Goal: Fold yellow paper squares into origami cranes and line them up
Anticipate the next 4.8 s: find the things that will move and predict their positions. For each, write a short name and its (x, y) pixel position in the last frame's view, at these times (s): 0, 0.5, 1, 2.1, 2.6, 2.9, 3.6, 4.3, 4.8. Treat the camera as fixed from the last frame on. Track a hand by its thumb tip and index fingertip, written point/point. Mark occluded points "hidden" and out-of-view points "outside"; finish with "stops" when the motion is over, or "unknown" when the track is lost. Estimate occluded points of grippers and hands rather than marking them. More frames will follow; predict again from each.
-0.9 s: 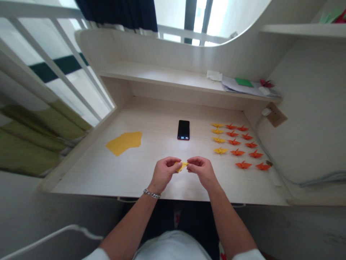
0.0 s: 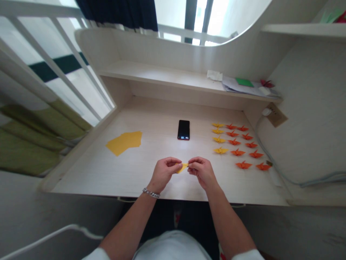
left hand: (183, 165)/(182, 163) (184, 166)/(183, 164) (183, 166)/(183, 164) (181, 166)/(178, 162) (180, 164)/(177, 160) (183, 167)/(181, 162) (181, 169)/(182, 172) (177, 173)/(181, 165) (178, 164)/(178, 160)
right hand: (189, 165)/(189, 162) (186, 166)/(187, 163) (183, 169)/(183, 169) (184, 167)/(184, 172) (187, 165)/(186, 168) (186, 171)/(184, 172) (184, 168)/(184, 170) (189, 166)/(189, 169) (178, 169)/(185, 158)

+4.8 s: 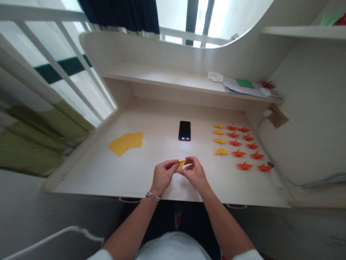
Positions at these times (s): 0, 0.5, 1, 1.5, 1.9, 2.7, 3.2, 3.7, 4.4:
right hand: (180, 169)/(186, 159) (185, 162)/(183, 161) (183, 162)/(182, 166) (187, 162)/(185, 163) (189, 164)/(184, 160) (182, 164)/(181, 164) (186, 159)/(182, 161) (186, 160)/(183, 161) (182, 165)/(185, 159)

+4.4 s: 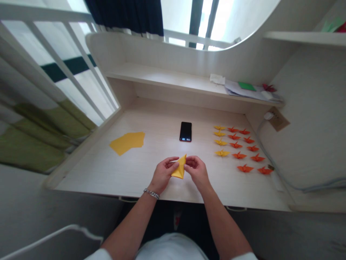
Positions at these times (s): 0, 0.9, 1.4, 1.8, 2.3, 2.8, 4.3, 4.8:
left hand: (179, 164)/(179, 158) (177, 166)/(180, 157) (180, 163)/(180, 160) (180, 162)/(180, 159) (181, 163)/(181, 160) (184, 169)/(183, 161) (185, 168)/(187, 168) (186, 170)/(186, 171)
right hand: (184, 166)/(186, 160) (185, 165)/(182, 163) stops

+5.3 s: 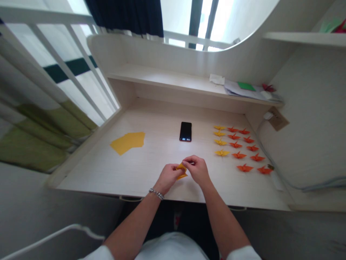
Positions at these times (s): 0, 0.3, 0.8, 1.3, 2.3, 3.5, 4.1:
left hand: (186, 170)/(187, 173) (185, 166)/(187, 166) (183, 164)/(183, 159) (177, 161)/(181, 156) (179, 165)/(182, 161) stops

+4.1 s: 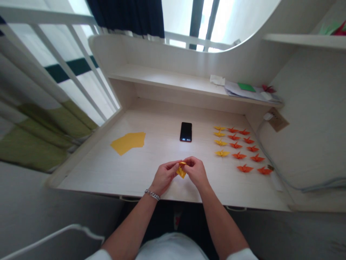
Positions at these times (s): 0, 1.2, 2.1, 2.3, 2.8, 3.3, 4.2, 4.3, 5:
left hand: (179, 166)/(182, 161) (181, 165)/(183, 162) (184, 169)/(184, 170) (184, 170)/(184, 170) (184, 171)/(184, 170) (184, 171)/(184, 172) (184, 171)/(185, 170) (184, 169)/(185, 167) (182, 166)/(181, 162)

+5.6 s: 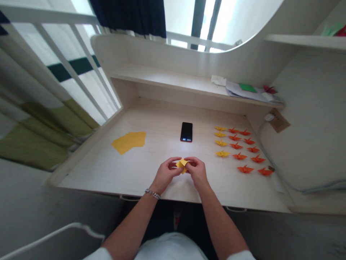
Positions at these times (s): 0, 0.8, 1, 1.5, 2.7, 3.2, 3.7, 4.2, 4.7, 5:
left hand: (183, 169)/(182, 158) (179, 166)/(182, 164) (182, 167)/(181, 163) (186, 171)/(183, 164) (178, 157)/(176, 151) (180, 159)/(177, 154) (181, 163)/(180, 156) (181, 165)/(180, 157) (182, 163)/(181, 157) (181, 161)/(179, 154)

